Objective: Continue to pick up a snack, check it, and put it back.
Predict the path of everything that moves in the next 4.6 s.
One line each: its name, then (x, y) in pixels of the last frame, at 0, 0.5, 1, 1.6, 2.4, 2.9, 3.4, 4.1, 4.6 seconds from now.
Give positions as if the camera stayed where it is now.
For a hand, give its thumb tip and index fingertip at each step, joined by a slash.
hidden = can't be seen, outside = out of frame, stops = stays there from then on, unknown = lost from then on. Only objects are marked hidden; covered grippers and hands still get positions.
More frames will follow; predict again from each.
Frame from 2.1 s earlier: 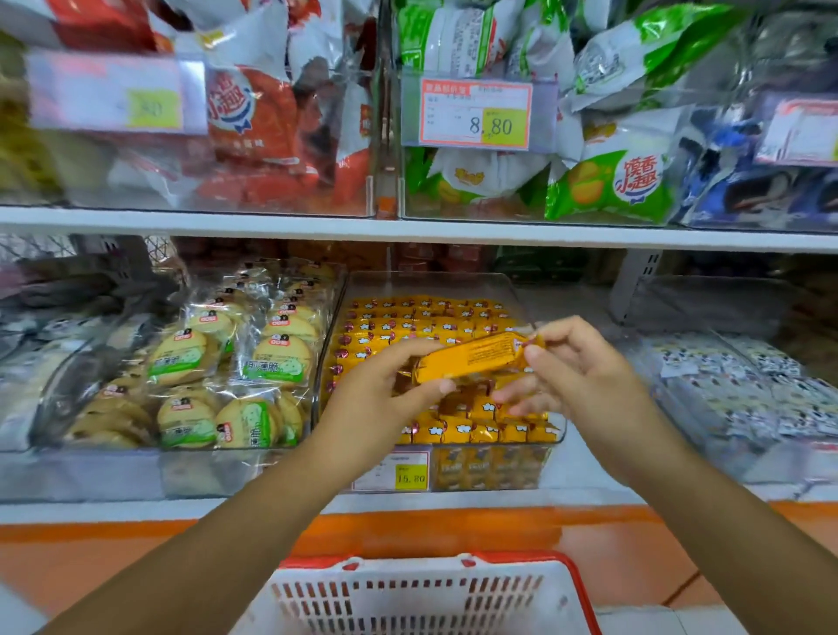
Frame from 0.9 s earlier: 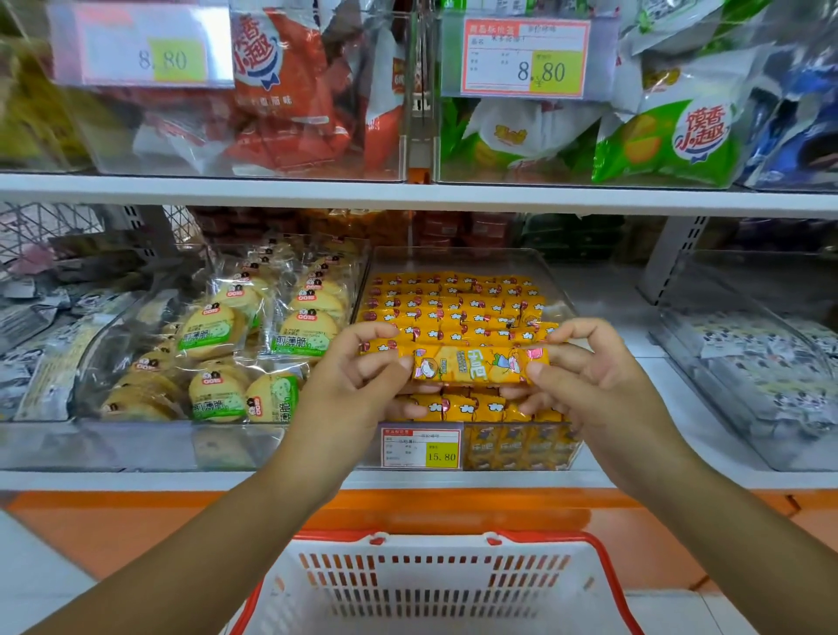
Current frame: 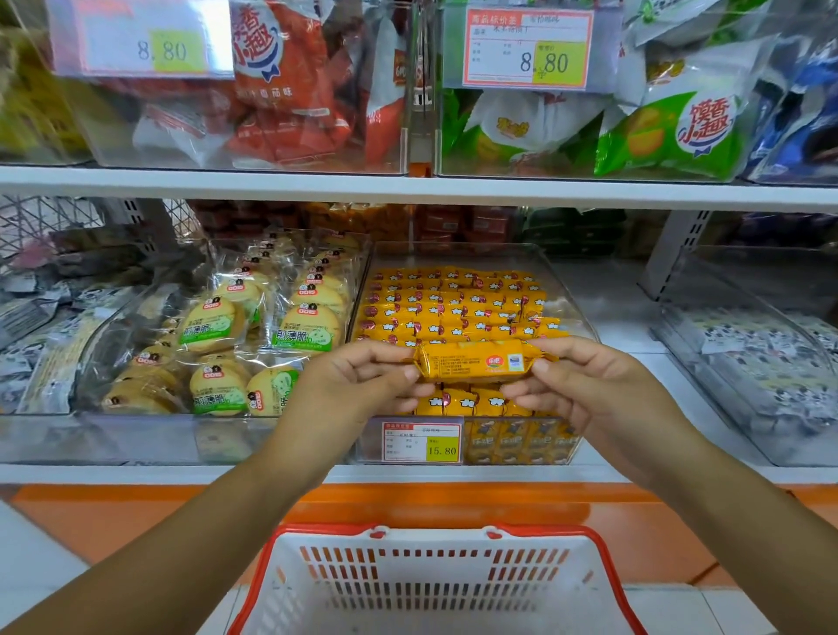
orange wrapped snack bar: (477, 361) (474, 361) (474, 360) (561, 311) (521, 317) hidden hidden hidden hidden
orange wrapped snack bar: hidden hidden hidden hidden hidden (501, 300) (491, 349) (469, 362) (465, 364)
left hand: (411, 373)/(419, 356) (410, 345)/(415, 331) (420, 353)/(430, 343) (497, 328)/(492, 321) (496, 340)/(500, 313) (492, 333)/(482, 303) (467, 368)/(455, 339) (412, 382)/(425, 340) (402, 359)/(409, 345)
right hand: (538, 368)/(515, 343) (533, 359)/(527, 350) (533, 364)/(516, 344) (584, 311)/(593, 289) (521, 307)/(513, 300) (509, 278)/(505, 279) (549, 338)/(541, 336) (528, 363)/(506, 337) (519, 361)/(538, 355)

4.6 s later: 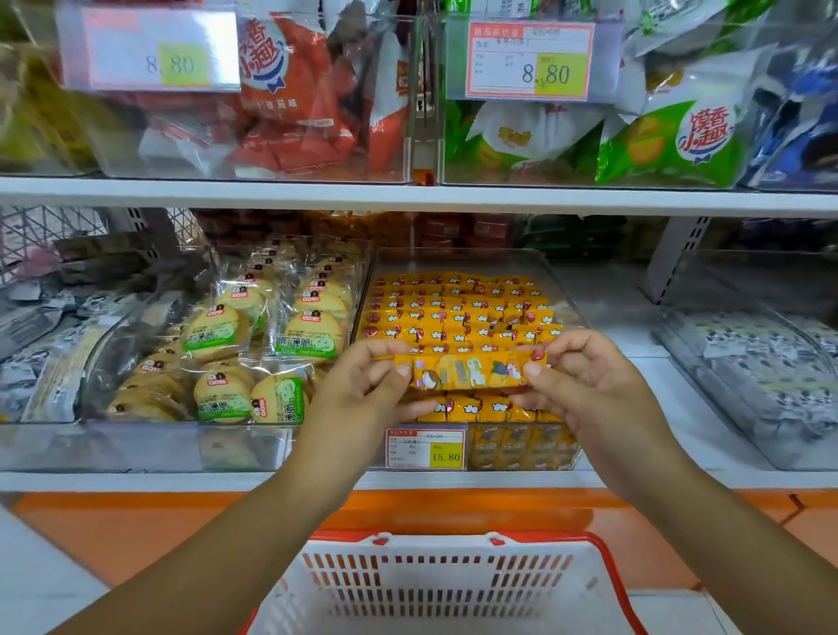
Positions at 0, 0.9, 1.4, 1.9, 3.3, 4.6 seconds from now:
orange wrapped snack bar: (469, 371) (473, 372) (471, 371) (475, 369) (517, 313) hidden
left hand: (406, 365)/(412, 351) (409, 382)/(418, 356) (410, 364)/(410, 376) (422, 377)/(425, 348) (475, 340)/(475, 313) (488, 363)/(471, 329)
right hand: (523, 368)/(541, 361) (532, 379)/(513, 357) (533, 372)/(529, 370) (527, 378)/(519, 354) (516, 315)/(510, 301) (571, 340)/(576, 343)

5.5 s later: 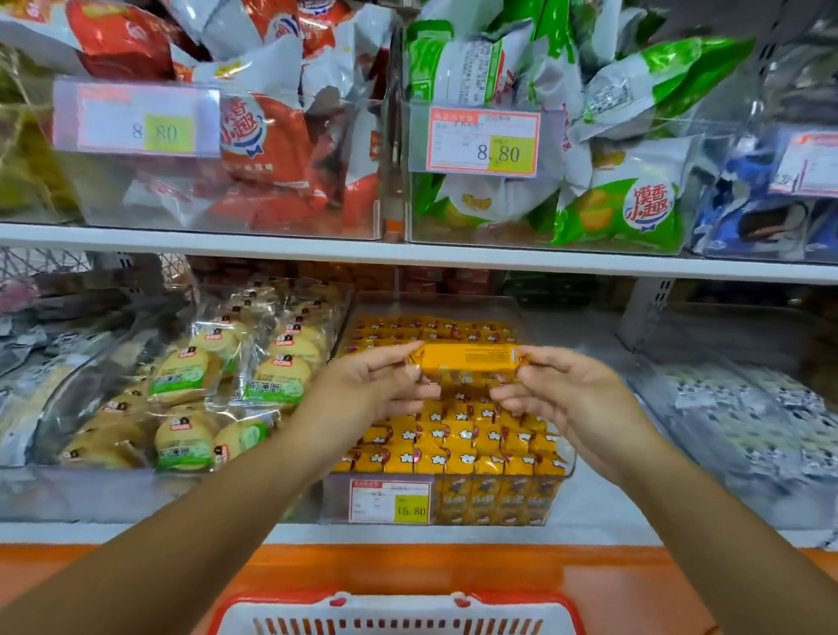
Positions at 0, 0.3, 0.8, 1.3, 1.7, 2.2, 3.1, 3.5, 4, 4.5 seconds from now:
orange wrapped snack bar: (467, 361) (460, 350) (457, 362) (454, 368) (461, 364) (455, 376) (476, 361) (476, 341) hidden hidden
left hand: (416, 369)/(424, 339) (400, 336)/(415, 324) (414, 368)/(413, 348) (394, 373)/(407, 352) (407, 370)/(411, 366) (403, 367)/(401, 357) (425, 368)/(430, 371) (446, 401)/(440, 366) (444, 401)/(436, 359) (432, 375)/(415, 328)
right hand: (518, 370)/(510, 351) (509, 348)/(517, 358) (502, 365)/(500, 359) (509, 375)/(498, 363) (512, 375)/(502, 356) (504, 371)/(505, 364) (505, 358)/(509, 350) (475, 333)/(481, 313) (437, 336)/(437, 336) (472, 337)/(464, 334)

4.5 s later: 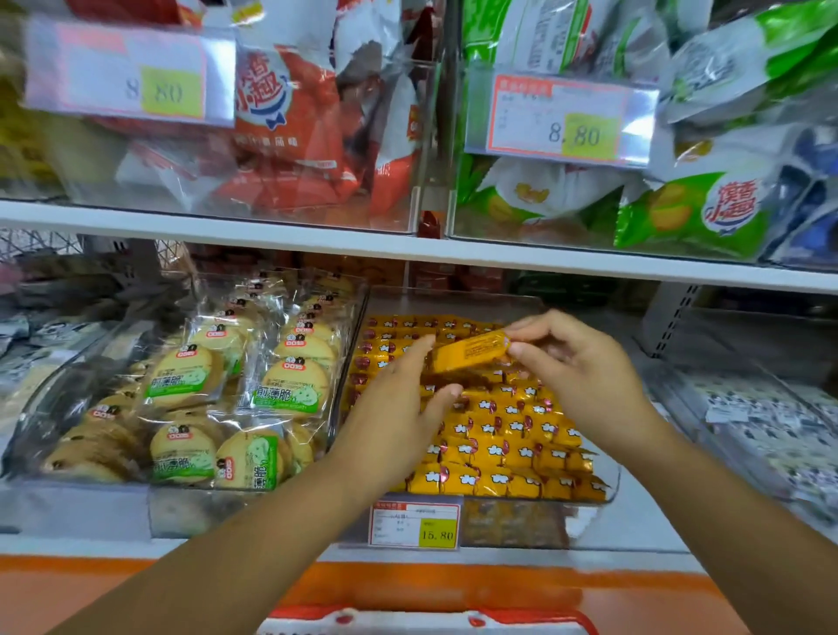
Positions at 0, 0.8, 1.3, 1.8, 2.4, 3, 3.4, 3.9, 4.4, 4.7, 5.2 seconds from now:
orange wrapped snack bar: (470, 354) (495, 396) (499, 384) (490, 386) (492, 386) (496, 393) (493, 395) (493, 391) (501, 392) (523, 360) (468, 360)
left hand: (459, 386)/(439, 331) (439, 398)/(440, 386) (435, 398)/(439, 376) (428, 380)/(432, 373) (425, 382)/(442, 367) (430, 383)/(428, 401) (429, 379)/(433, 371) (435, 391)/(441, 371) (453, 404)/(444, 378) (458, 394)/(455, 351) (462, 413)/(450, 370)
right hand: (507, 345)/(502, 343) (549, 400)/(540, 387) (562, 403)/(543, 374) (546, 388)/(557, 387) (554, 399)/(538, 378) (557, 399)/(568, 409) (554, 394)/(558, 391) (555, 399)/(540, 380) (553, 391)/(554, 396) (564, 353)/(571, 332) (466, 360)/(463, 343)

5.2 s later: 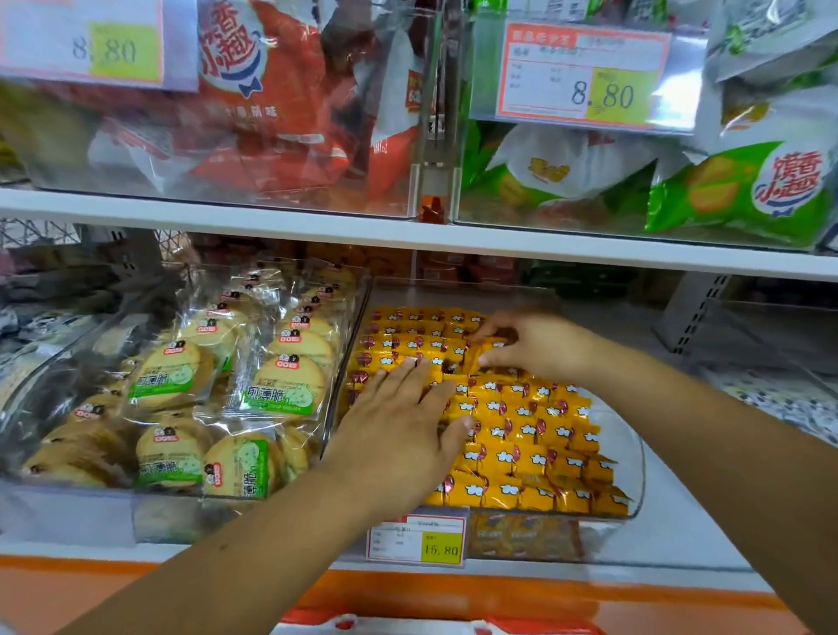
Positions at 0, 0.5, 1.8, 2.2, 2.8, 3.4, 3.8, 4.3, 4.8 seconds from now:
left hand: (468, 415)/(456, 367) (463, 410)/(439, 353) (421, 394)/(439, 373) (431, 392)/(446, 390) (420, 380)/(427, 377) (417, 387)/(434, 367) (425, 387)/(423, 410) (427, 388)/(434, 374) (423, 389)/(438, 371)
right hand: (473, 356)/(469, 338) (423, 358)/(426, 352) (564, 417)/(544, 390) (571, 407)/(557, 377) (550, 403)/(561, 411) (564, 409)/(538, 380) (564, 415)/(552, 417) (562, 409)/(551, 397) (560, 413)/(546, 389)

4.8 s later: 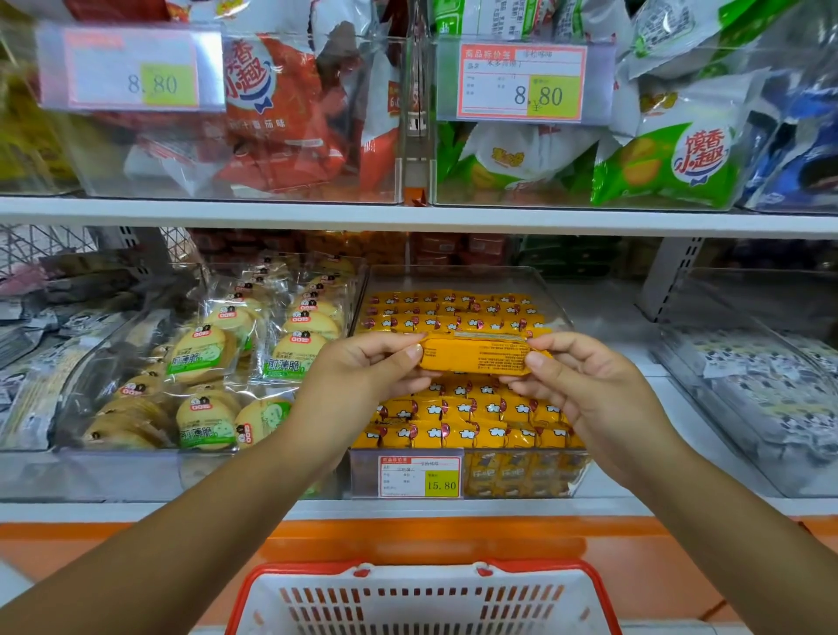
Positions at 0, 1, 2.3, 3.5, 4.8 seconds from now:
orange wrapped snack bar: (474, 354) (495, 301) hidden hidden hidden
orange wrapped snack bar: hidden hidden (449, 320) (480, 348) (479, 348)
left hand: (418, 347)/(430, 334) (455, 377)/(431, 329) (441, 354)/(405, 299) (420, 362)/(428, 334) (417, 358)/(422, 335)
right hand: (533, 361)/(523, 345) (513, 287)/(515, 273) (486, 307)/(487, 302) (539, 360)/(513, 332) (541, 362)/(521, 338)

